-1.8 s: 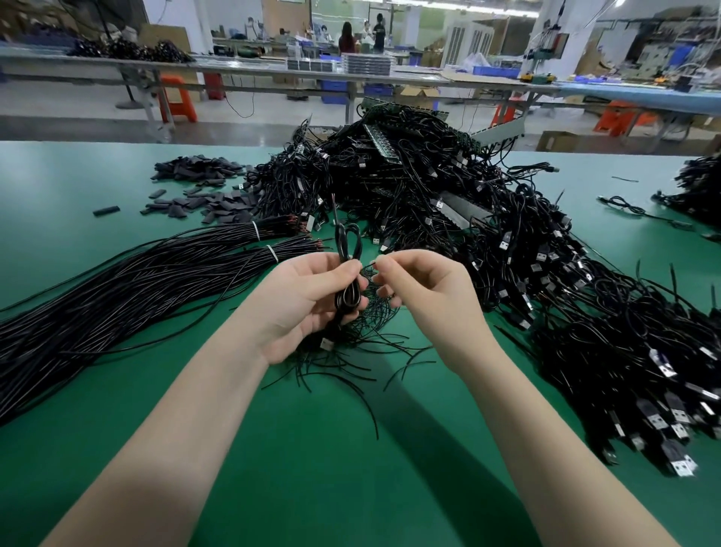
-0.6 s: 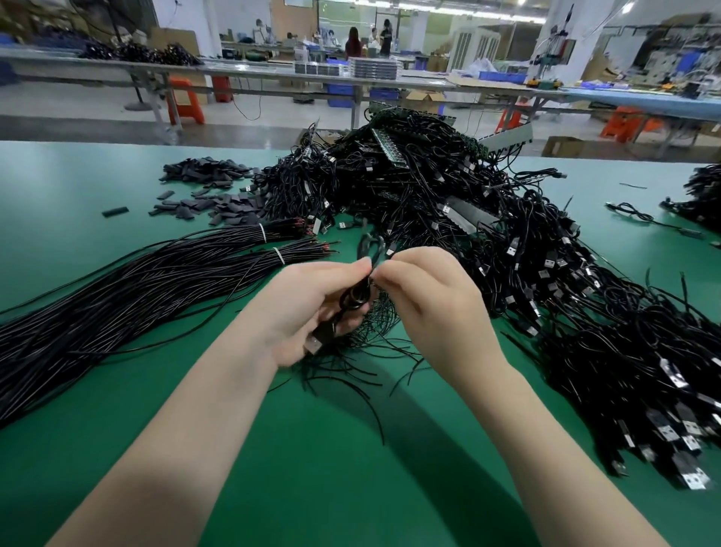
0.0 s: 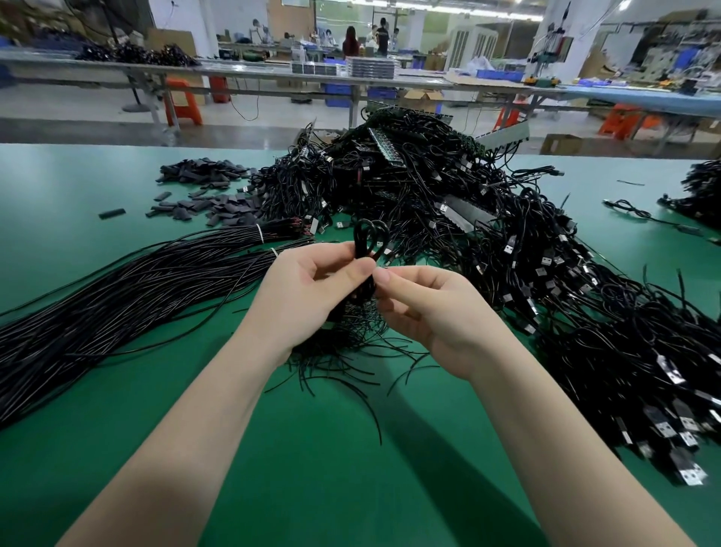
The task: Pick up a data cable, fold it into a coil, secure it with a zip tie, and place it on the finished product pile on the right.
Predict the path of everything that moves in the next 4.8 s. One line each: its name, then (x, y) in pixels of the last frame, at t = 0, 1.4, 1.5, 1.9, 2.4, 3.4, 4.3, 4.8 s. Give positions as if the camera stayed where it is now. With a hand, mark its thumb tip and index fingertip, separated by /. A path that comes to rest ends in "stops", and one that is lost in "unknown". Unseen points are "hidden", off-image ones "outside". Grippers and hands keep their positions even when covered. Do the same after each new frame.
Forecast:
black USB data cable: (366, 262) (367, 256) (365, 271) (366, 244) (366, 246) (377, 240) (382, 228) (373, 270)
left hand: (373, 259)/(381, 251) (379, 257)/(384, 249) (381, 258)/(384, 266) (370, 249)/(368, 230) (369, 256)/(371, 237) (375, 252)/(372, 234) (381, 240)/(368, 235) (386, 231)/(404, 260)
right hand: (376, 276)/(371, 280) (376, 263)/(379, 264) (389, 259)/(383, 260) (377, 250)/(373, 268) (376, 260)/(364, 264) (381, 258)/(371, 262) (377, 255)/(376, 269) (394, 250)/(387, 243)

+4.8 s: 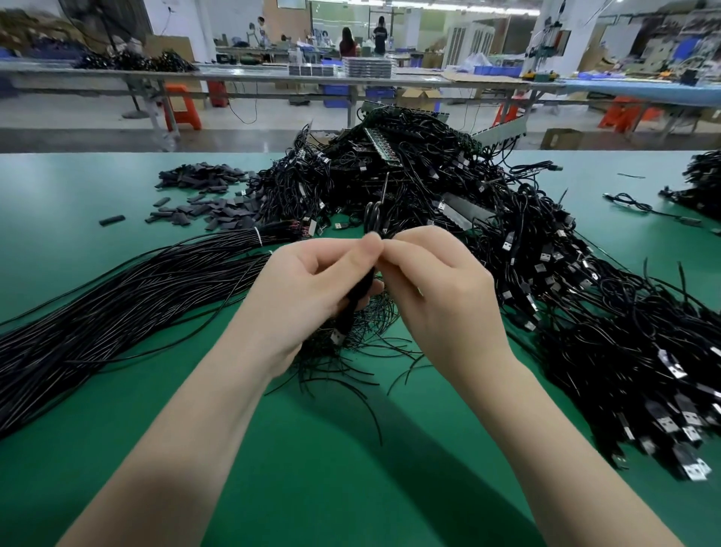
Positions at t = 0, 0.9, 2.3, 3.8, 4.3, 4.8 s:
black USB data cable: (366, 271) (378, 275) hidden (243, 106) (294, 175) (341, 239)
left hand: (378, 231)/(397, 260) (383, 256)/(405, 267) (175, 271)/(171, 277) (77, 342)/(97, 354) unknown
right hand: (388, 250)/(381, 244) (374, 258)/(363, 253) (411, 339)/(408, 341) outside unknown

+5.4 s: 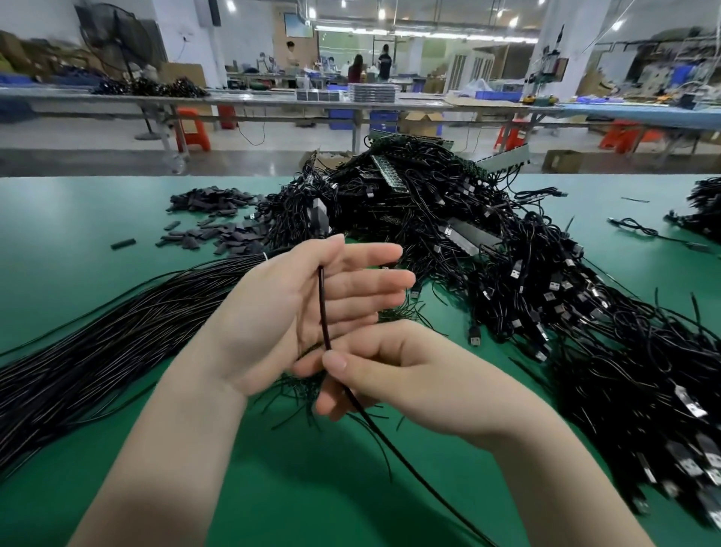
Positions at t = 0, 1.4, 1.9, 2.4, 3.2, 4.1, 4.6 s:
black USB data cable: (332, 367) (392, 306) (321, 303) (363, 323) (364, 299) (407, 356) (402, 413)
right hand: (325, 354)/(296, 371) (398, 278)/(395, 328) (340, 340)/(321, 379) (400, 279)/(381, 315) (347, 325)/(348, 334) (385, 359)/(404, 390) (376, 393)/(399, 421)

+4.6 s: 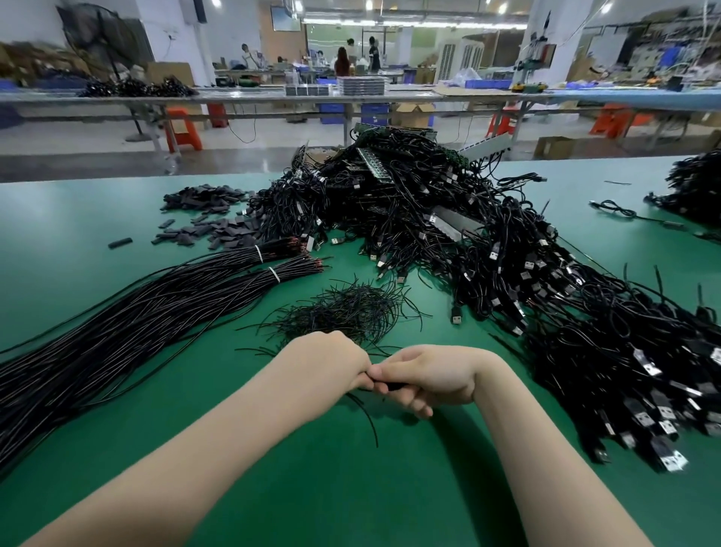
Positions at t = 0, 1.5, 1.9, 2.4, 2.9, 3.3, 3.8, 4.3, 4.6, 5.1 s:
black USB data cable: (385, 383) (342, 319) (341, 320) (346, 322) (375, 329) (401, 336) (332, 315) (338, 314) (337, 311) (348, 319)
black twist tie: hidden (373, 341) (384, 332) (352, 331) (356, 339) (349, 330) (341, 318) (347, 318) (343, 312) (353, 312)
left hand: (375, 372)/(360, 370) (342, 327)/(331, 312) (339, 328)/(333, 316) (345, 331)/(343, 349) (351, 344)/(346, 353) (390, 348)/(402, 339) (334, 319)/(348, 322) (343, 316)/(361, 324) (339, 311)/(358, 319) (350, 312)/(362, 317)
right hand: (361, 366)/(382, 390) (381, 336)/(377, 333) (387, 320)/(387, 321) (354, 322)/(355, 324) (347, 332)/(358, 333) (389, 326)/(397, 346) (345, 312)/(345, 329) (349, 324)/(347, 316) (350, 314)/(346, 314) (360, 314)/(359, 319)

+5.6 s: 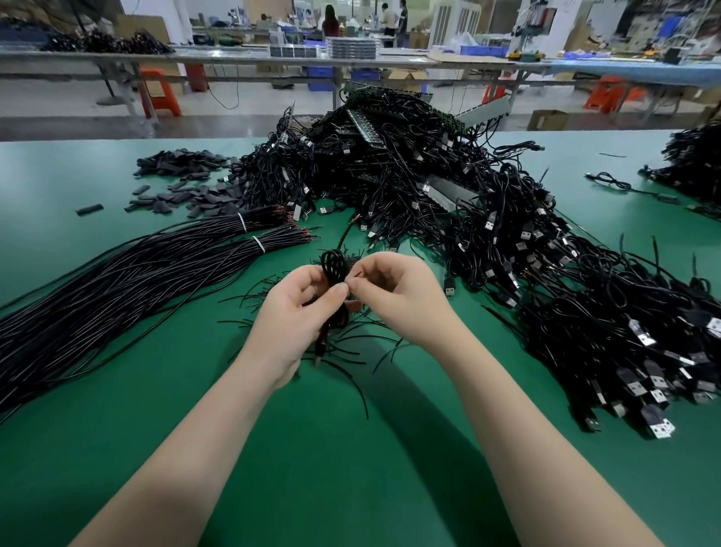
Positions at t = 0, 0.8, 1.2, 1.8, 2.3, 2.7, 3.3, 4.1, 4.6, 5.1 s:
black USB data cable: (335, 288) (333, 288) (323, 294) (307, 293) (312, 275) (329, 264) (306, 252) (301, 251) (325, 250) (323, 257)
black twist tie: (347, 282) (341, 275) (331, 279) (317, 276) (326, 262) (337, 267) (322, 256) (320, 250) (333, 258) (336, 252)
left hand: (345, 285)/(348, 278) (338, 278)/(352, 272) (334, 280)/(344, 287) (320, 270)/(328, 278) (321, 261)/(339, 254) (334, 263)/(341, 245) (317, 248)/(320, 241) (317, 244)/(323, 238) (334, 255)/(339, 230) (334, 244)/(335, 233)
right hand: (352, 280)/(352, 288) (346, 281)/(346, 285) (345, 278)/(339, 277) (343, 268)/(323, 271) (325, 258)/(322, 276) (334, 273)/(338, 273) (329, 251)/(326, 269) (339, 250)/(332, 246) (336, 262)/(329, 272) (342, 253)/(341, 258)

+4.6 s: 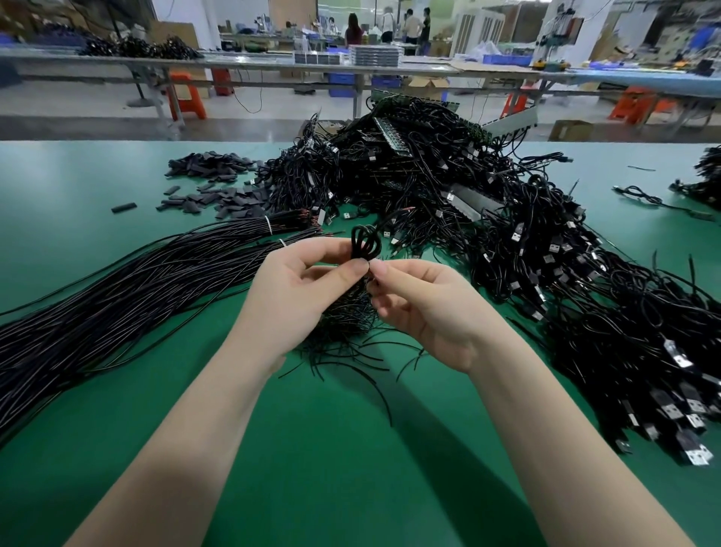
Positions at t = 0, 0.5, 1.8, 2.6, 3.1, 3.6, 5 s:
black USB data cable: (363, 257) (358, 263) (354, 279) (356, 266) (358, 269) (371, 264) (676, 203)
left hand: (371, 262)/(378, 238) (371, 251)/(372, 241) (364, 252)/(372, 254) (352, 247)/(387, 260) (357, 249)/(389, 259) (359, 250)/(361, 254) (321, 265)/(330, 246)
right hand: (371, 268)/(364, 278) (375, 260)/(374, 265) (390, 261)/(381, 269) (367, 257)/(360, 259) (356, 265)/(368, 246) (365, 263)/(366, 268) (688, 210)/(678, 223)

